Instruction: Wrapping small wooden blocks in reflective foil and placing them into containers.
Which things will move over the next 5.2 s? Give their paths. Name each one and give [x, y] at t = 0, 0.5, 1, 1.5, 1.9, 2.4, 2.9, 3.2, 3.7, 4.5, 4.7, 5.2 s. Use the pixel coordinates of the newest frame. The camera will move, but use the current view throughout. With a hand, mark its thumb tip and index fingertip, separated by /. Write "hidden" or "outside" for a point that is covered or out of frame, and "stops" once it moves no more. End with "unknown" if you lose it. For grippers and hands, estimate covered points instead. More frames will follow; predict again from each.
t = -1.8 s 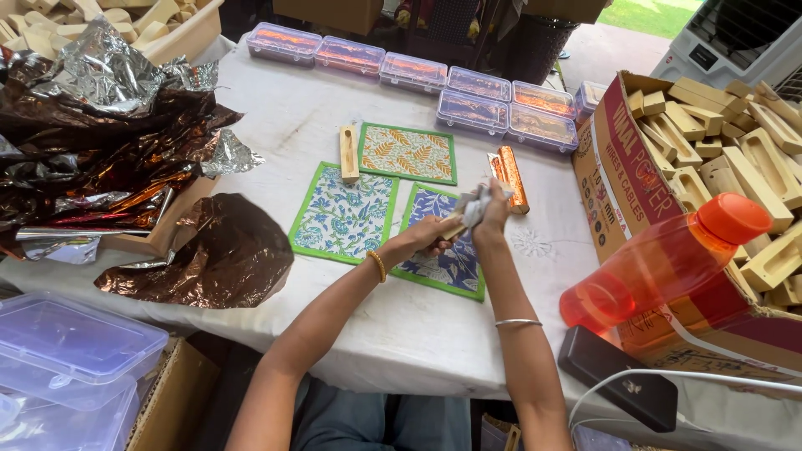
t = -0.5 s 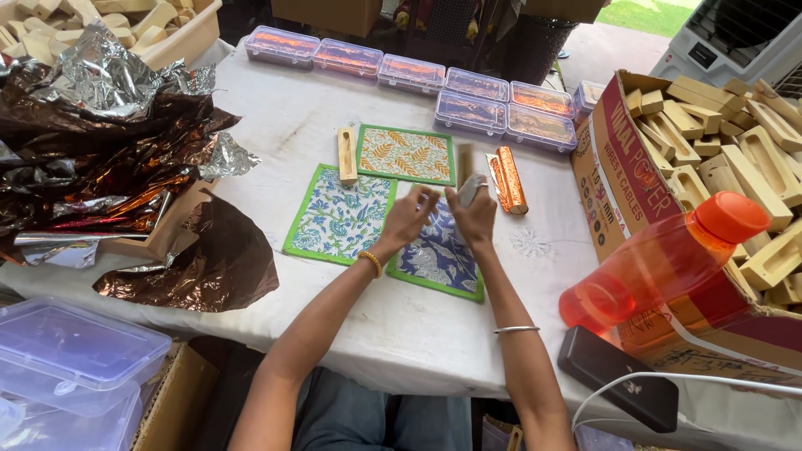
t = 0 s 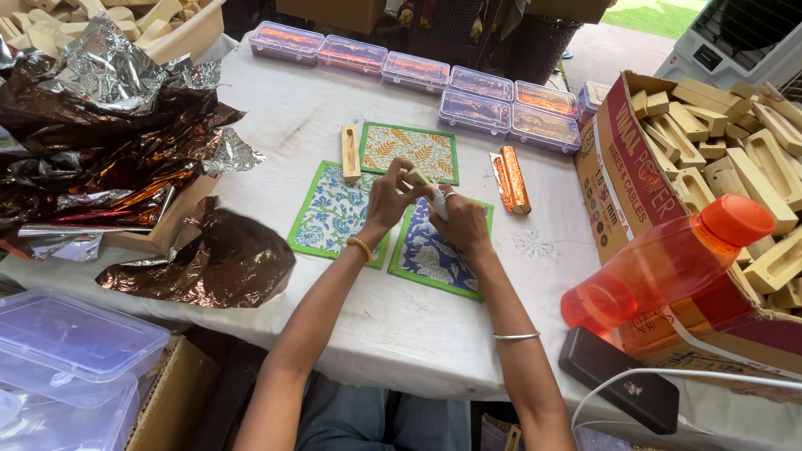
pale wooden block: [424, 187] [424, 192] [421, 193] [422, 191] [424, 190] [430, 194] [426, 189] [450, 199] [449, 203] [432, 196] [428, 198] [454, 209]
white wiping cloth: [440, 203] [439, 206] [439, 206] [442, 206] [450, 205] [441, 205] [471, 194] [501, 191] [484, 207] [473, 193] [458, 198] [520, 196]
left hand: [431, 186]/[413, 172] [436, 193]/[417, 198] [429, 188]/[411, 193] [425, 182]/[408, 191] [415, 171]/[409, 185] [428, 183]/[416, 198] [401, 164]/[401, 186] [423, 184]/[422, 214] [433, 188]/[429, 215] [407, 175]/[412, 203] [413, 176]/[410, 197] [433, 203]/[427, 199]
right hand: [428, 207]/[441, 188] [430, 208]/[441, 188] [435, 214]/[443, 187] [437, 211]/[446, 187] [448, 210]/[455, 187] [437, 210]/[445, 187] [456, 184]/[456, 193] [495, 174]/[491, 182] [491, 178]/[482, 189] [463, 185]/[468, 178] [448, 192]/[455, 191] [512, 182]/[532, 164]

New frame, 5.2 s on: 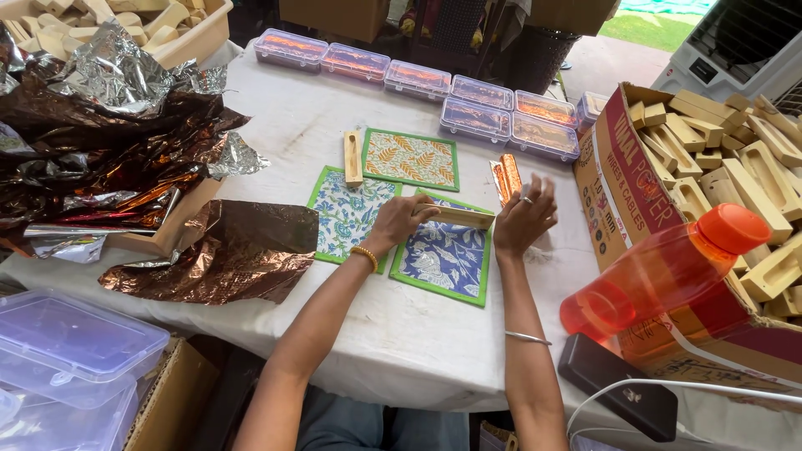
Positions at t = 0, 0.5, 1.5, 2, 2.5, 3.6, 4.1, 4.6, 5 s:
pale wooden block: [459, 217] [433, 200] [437, 189] [417, 201] [412, 205] [430, 230] [438, 228] stops
grooved wooden block: [353, 159] [353, 159] [417, 202] [413, 209] [410, 213] [437, 215] [445, 206] stops
white wiping cloth: [525, 204] [542, 232] stops
copper and silver foil sheet: [228, 253] [228, 253] [228, 253] [228, 253] [228, 253] [231, 252] [372, 145] [356, 154] [367, 177]
left hand: [438, 210]/[432, 206] [415, 191]/[396, 167] [394, 178]/[396, 177] [400, 178]/[405, 190] [411, 191]/[405, 192] [422, 199]/[410, 195] [399, 201]/[393, 186] [347, 158]/[384, 161] [326, 155]/[373, 152]
right hand: [517, 190]/[537, 173] [437, 217]/[448, 199] [446, 205]/[458, 183] [421, 223]/[429, 194] [410, 224]/[423, 193] [316, 224]/[317, 214] [444, 170]/[446, 167] [445, 179]/[447, 180] [450, 190]/[448, 190]

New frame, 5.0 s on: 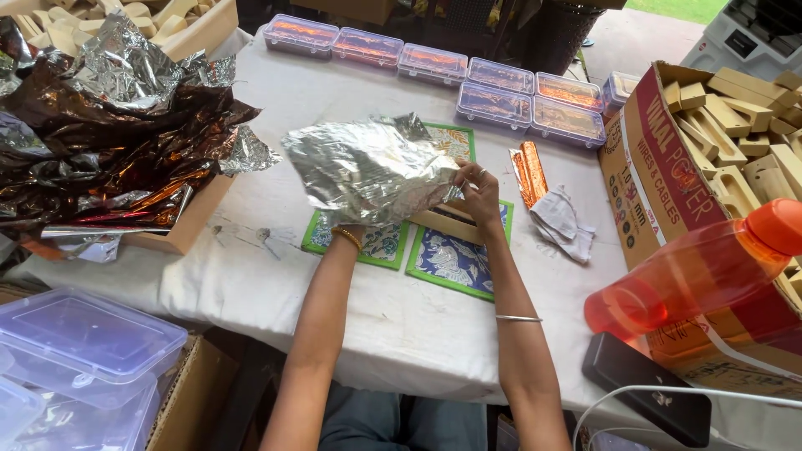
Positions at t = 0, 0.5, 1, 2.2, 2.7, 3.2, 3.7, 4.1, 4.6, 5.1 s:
pale wooden block: [446, 224] [446, 224] hidden [435, 223] [456, 194] [457, 188] [475, 177] [495, 162] [478, 162] [496, 160]
grooved wooden block: [452, 212] [452, 212] [452, 212] [452, 212] [463, 181] [464, 183] [470, 180] [489, 166] [471, 165] [490, 163]
copper and silver foil sheet: [372, 169] [396, 190] [396, 212] [370, 187] [371, 136] [383, 135] [422, 169] [432, 180] [432, 184] [372, 170]
left hand: [330, 147]/[380, 142] [314, 148]/[360, 151] [368, 150]/[385, 149] [343, 153]/[340, 149] [339, 151]/[337, 147] [363, 160]/[364, 148] [391, 189]/[396, 192] [400, 165]/[411, 156] [426, 172]/[412, 150] [396, 180]/[369, 150]
right hand: [460, 180]/[458, 180] [475, 188]/[473, 192] [472, 185]/[469, 187] [433, 233]/[440, 213] [467, 194]/[475, 174] [457, 200]/[468, 183] [469, 191]/[487, 174] [489, 176]/[510, 162] [475, 177]/[493, 159] [490, 173]/[508, 161]

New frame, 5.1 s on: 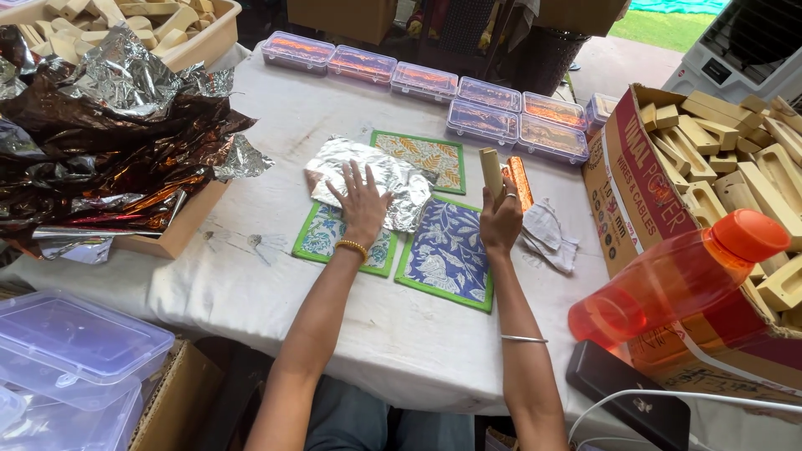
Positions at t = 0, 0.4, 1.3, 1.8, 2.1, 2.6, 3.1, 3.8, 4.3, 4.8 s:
pale wooden block: [493, 174] [492, 175] [475, 172] [433, 199] [435, 196] [441, 196] [439, 202] [436, 206] [435, 207] [442, 208]
grooved wooden block: [486, 177] [485, 177] [469, 175] [436, 193] [437, 198] [437, 204] [442, 196] [437, 199] [438, 198] hidden
copper and silver foil sheet: [371, 183] [394, 198] [414, 235] [417, 257] [421, 258] [425, 259] [426, 257] [416, 240] [425, 248] [429, 251]
left hand: [394, 193]/[369, 164] [414, 203]/[414, 206] [452, 243]/[446, 205] [463, 252]/[421, 206] [441, 219]/[422, 199] [429, 216]/[421, 188] [421, 213]/[412, 183] [421, 213]/[421, 179] [405, 198]/[411, 188] [413, 207]/[415, 186]
right hand: [486, 187]/[504, 176] [485, 187]/[503, 176] [473, 189]/[489, 171] [440, 215]/[446, 192] [442, 211]/[449, 187] [454, 203]/[462, 194] [443, 213]/[455, 199] [438, 224]/[443, 198] [437, 215]/[448, 193] [455, 220]/[462, 198]

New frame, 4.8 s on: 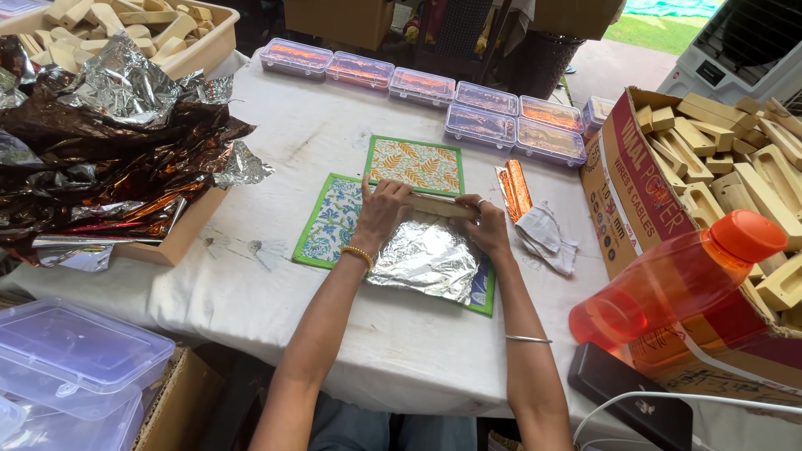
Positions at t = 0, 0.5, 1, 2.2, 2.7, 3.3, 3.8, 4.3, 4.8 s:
left hand: [410, 208]/[412, 187] [409, 209]/[413, 191] [414, 210]/[412, 194] [420, 211]/[418, 195] [421, 217]/[420, 198] [421, 217]/[419, 197] [430, 219]/[423, 198] stops

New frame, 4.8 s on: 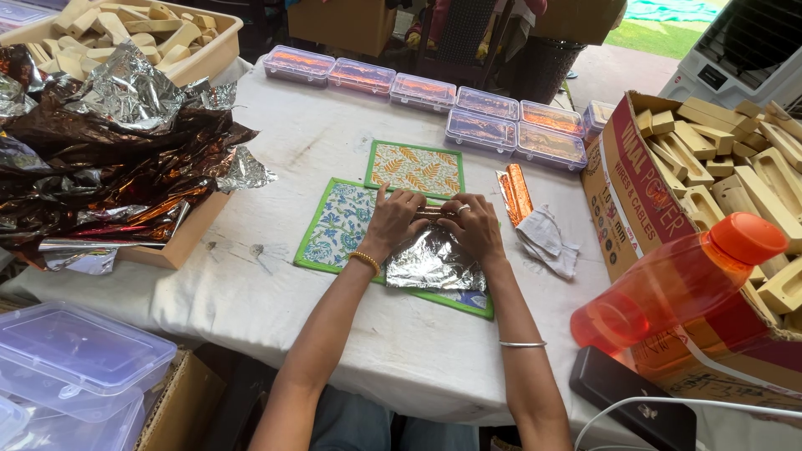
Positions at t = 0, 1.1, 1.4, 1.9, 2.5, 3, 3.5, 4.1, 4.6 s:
copper and silver foil sheet: [435, 252] [433, 249] [434, 244] [436, 240] [437, 236] [439, 232] [439, 227] [439, 222] [433, 216]
left hand: [428, 223]/[423, 203] [432, 223]/[425, 204] [433, 227]/[425, 202] [430, 221]/[427, 203] [430, 223]/[425, 205] [429, 223]/[421, 206] [426, 223]/[418, 201] [416, 204]/[414, 188] [395, 206]/[409, 186]
right hand: [439, 221]/[446, 208] [440, 220]/[448, 202] [437, 226]/[446, 208] [435, 226]/[445, 207] [439, 223]/[448, 208] [453, 223]/[461, 207] [459, 211]/[459, 205] [461, 225]/[465, 199] [462, 227]/[471, 200]

